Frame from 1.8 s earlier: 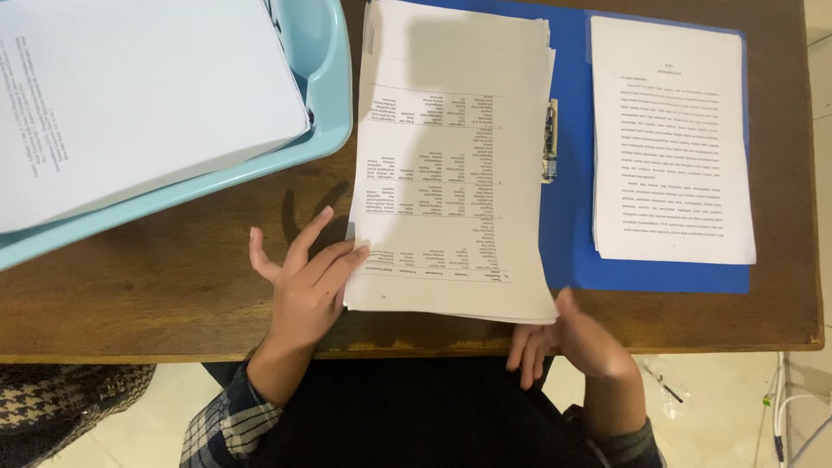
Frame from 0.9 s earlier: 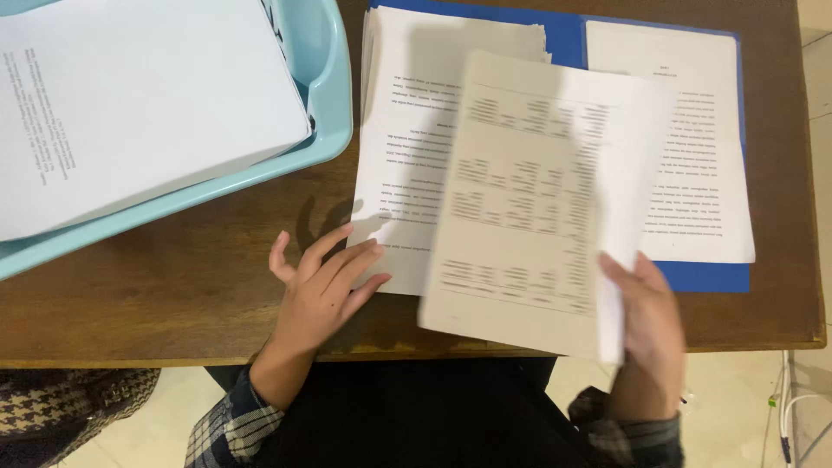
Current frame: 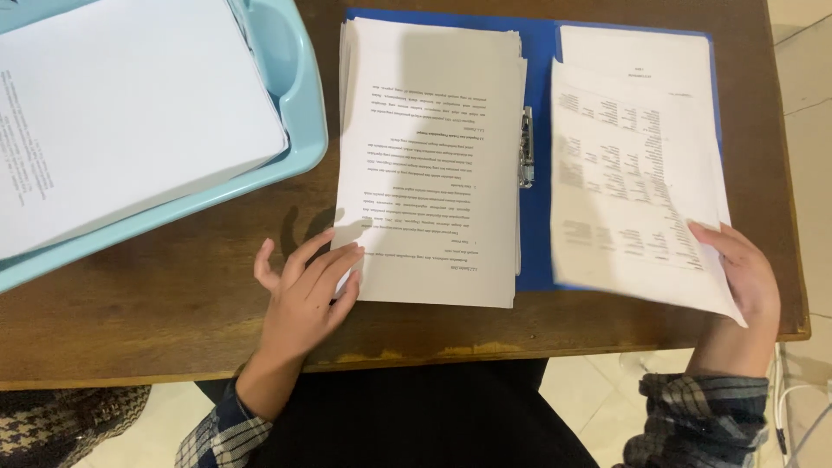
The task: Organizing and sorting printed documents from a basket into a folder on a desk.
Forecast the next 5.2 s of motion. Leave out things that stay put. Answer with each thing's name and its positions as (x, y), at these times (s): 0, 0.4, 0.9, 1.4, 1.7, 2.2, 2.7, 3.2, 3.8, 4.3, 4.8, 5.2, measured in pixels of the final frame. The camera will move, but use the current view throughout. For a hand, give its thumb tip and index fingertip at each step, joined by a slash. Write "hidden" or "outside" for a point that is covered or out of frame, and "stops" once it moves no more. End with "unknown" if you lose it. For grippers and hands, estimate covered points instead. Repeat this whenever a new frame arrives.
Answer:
printed sheets with text table: (637, 189) (545, 257) (502, 262) (502, 233) (563, 228) (593, 162) (638, 140) stops
left hand: (357, 272)/(356, 252) (405, 301)/(408, 264) (437, 267)/(446, 249) (437, 264)/(444, 238) (489, 229)/(489, 200) (542, 159)/(529, 149) (579, 148)/(564, 136) (504, 212)/(491, 155) (365, 217)/(349, 165) (362, 219)/(347, 170) stops
right hand: (696, 232)/(677, 226) (607, 288)/(580, 274) (688, 166)/(709, 142) (672, 107)/(685, 95) (682, 113)/(683, 113) (671, 120)/(681, 107) (729, 152)/(729, 149) (520, 247)/(527, 208) (550, 225)/(536, 181) (556, 139)/(549, 102) (552, 108)/(551, 74) (553, 103)/(553, 70)

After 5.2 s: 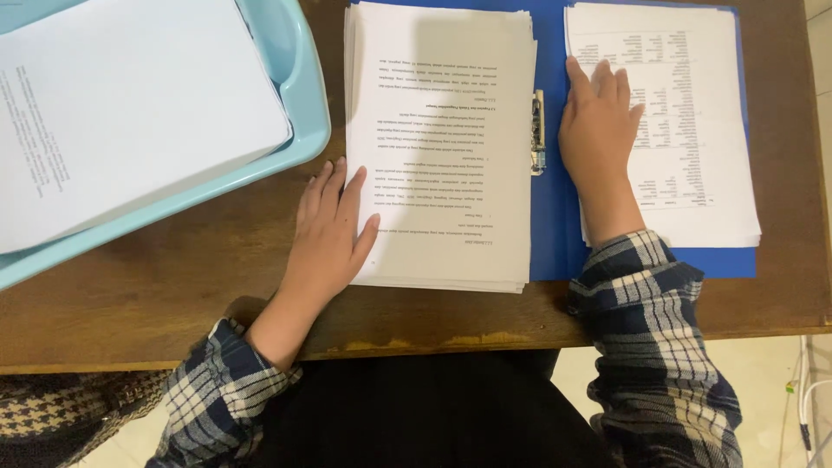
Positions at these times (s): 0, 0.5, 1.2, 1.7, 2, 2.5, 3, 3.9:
printed text sheet: (442, 146) (442, 146) (439, 150) (447, 146) (447, 149) (466, 133) (494, 107) (492, 236)
left hand: (375, 217)/(358, 170) (371, 210)/(353, 160) (362, 207)/(346, 165) (360, 207)/(356, 205) (359, 203)/(352, 206) (363, 205)/(355, 168) (359, 206)/(360, 179) (411, 221)/(418, 204)
right hand: (572, 93)/(572, 59) (556, 100)/(559, 83) (505, 132)/(514, 89) (525, 114)/(539, 78) (526, 112)/(538, 78) (538, 108)/(545, 70) (590, 75)/(566, 83) (617, 65)/(552, 80)

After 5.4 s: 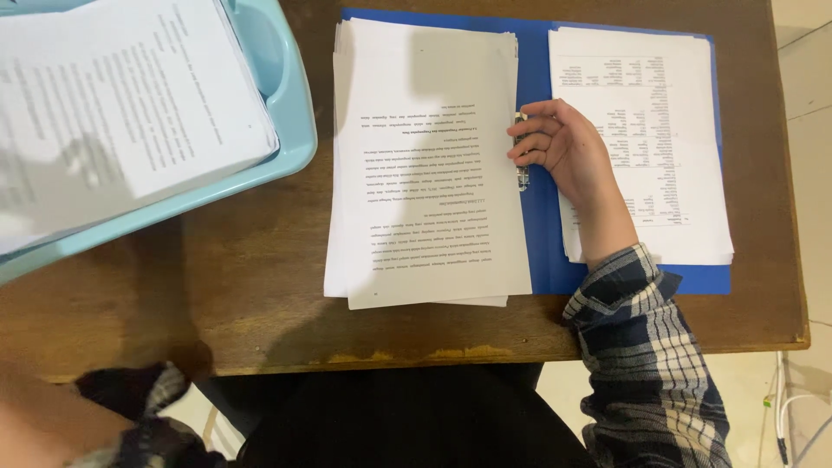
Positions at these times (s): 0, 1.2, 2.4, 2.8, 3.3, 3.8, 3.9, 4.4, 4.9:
bunch of printed text pages: (429, 169) (442, 169) (555, 120) (499, 151) (511, 95) (501, 138) (491, 140) (460, 164) (445, 180)
left hand: (81, 235)/(88, 215) (366, 145)/(342, 90) (354, 138)/(337, 97) (353, 136)/(351, 116) (344, 133)/(342, 132) (342, 131)/(343, 119) (343, 131)/(343, 116) (368, 141)/(345, 109) (351, 133)/(348, 145)
right hand: (563, 103)/(525, 112) (515, 141)/(528, 99) (635, 94)/(632, 86) (574, 112)/(577, 103) (609, 105)/(622, 81) (537, 214)/(536, 200) (510, 229)/(502, 209) (500, 231)/(481, 208) (516, 205)/(526, 208)

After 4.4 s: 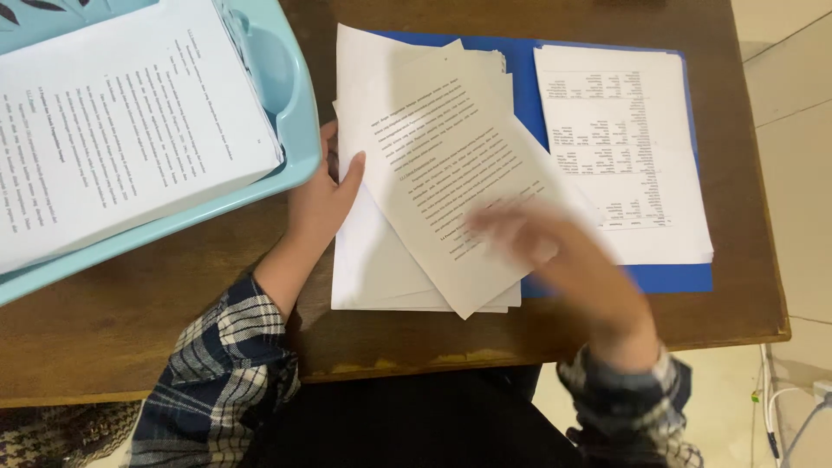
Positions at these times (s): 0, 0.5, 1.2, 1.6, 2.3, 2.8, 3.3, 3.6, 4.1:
bunch of printed text pages: (455, 175) (438, 191) (435, 202) (457, 188) (612, 157) (491, 162) (449, 189) (439, 192) (486, 163)
left hand: (363, 155)/(339, 124) (345, 147)/(342, 158) (348, 149)/(354, 160) (348, 154)/(364, 168) (357, 163)/(328, 108) (346, 155)/(340, 124) (369, 163)/(368, 135) (373, 165)/(364, 136) (384, 177)/(379, 151)
right hand: (496, 239)/(476, 218) (508, 213)/(517, 216) (506, 146)/(501, 141) (525, 154)/(535, 138) (628, 121)/(625, 98) (547, 133)/(551, 119) (502, 142)/(525, 118) (502, 145)/(539, 113) (549, 139)/(570, 105)

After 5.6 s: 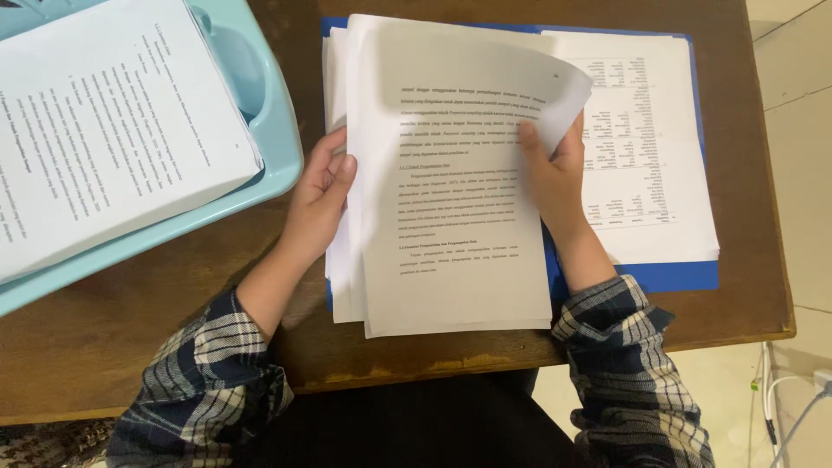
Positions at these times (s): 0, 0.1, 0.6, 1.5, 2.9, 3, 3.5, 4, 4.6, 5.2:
bunch of printed text pages: (455, 175) (458, 179) (455, 181) (721, 139) (453, 159) (440, 179) (428, 202) (429, 177) (615, 151) (693, 141)
left hand: (352, 159)/(355, 129) (356, 164)/(359, 132) (377, 175)/(371, 130) (371, 175)/(340, 119) (329, 148)/(344, 128) (337, 148)/(346, 126) (363, 169)/(349, 123) (358, 167)/(339, 117) (364, 163)/(359, 115) (345, 159)/(343, 114)
right hand: (524, 124)/(529, 99) (525, 126)/(525, 104) (522, 127)/(538, 99) (682, 117)/(645, 89) (514, 146)/(525, 114) (500, 155)/(510, 127) (497, 187)/(496, 154) (511, 153)/(528, 142) (639, 124)/(621, 90) (700, 138)/(616, 98)

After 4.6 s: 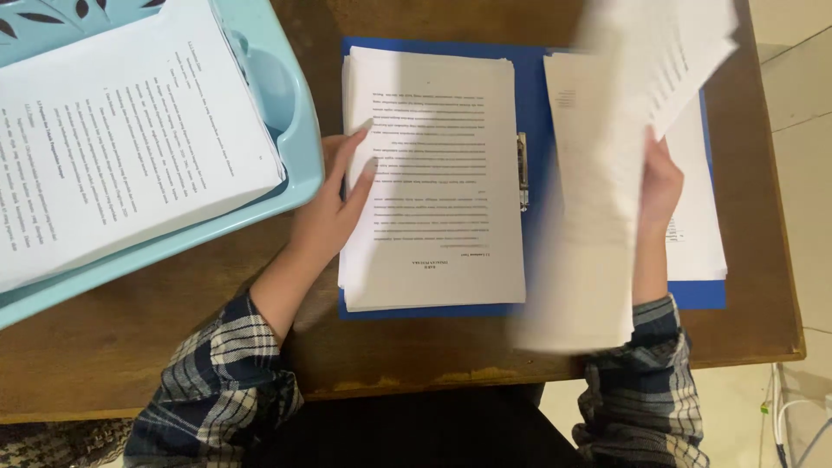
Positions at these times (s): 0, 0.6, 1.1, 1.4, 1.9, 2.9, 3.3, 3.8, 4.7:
bunch of printed text pages: (618, 162) (692, 153) (605, 152) (556, 152) (565, 195) (660, 133) (503, 139) (494, 145) (605, 103)
printed pages with chapter heading: (434, 179) (428, 175) (429, 172) (414, 179) (484, 281) (431, 183) (431, 183) (385, 133) (447, 192)
left hand: (373, 173)/(369, 127) (354, 170)/(353, 126) (351, 159)/(343, 125) (373, 179)/(365, 129) (422, 273)/(456, 210) (369, 181)/(330, 134) (373, 175)/(331, 130) (384, 181)/(346, 119) (426, 267)/(422, 171)
right hand: (640, 136)/(622, 104) (699, 150)/(618, 111) (594, 144)/(562, 128) (586, 125)/(585, 100) (574, 165)/(572, 163) (656, 130)/(631, 114) (570, 132)/(558, 109) (563, 134)/(547, 119) (647, 118)/(627, 92)

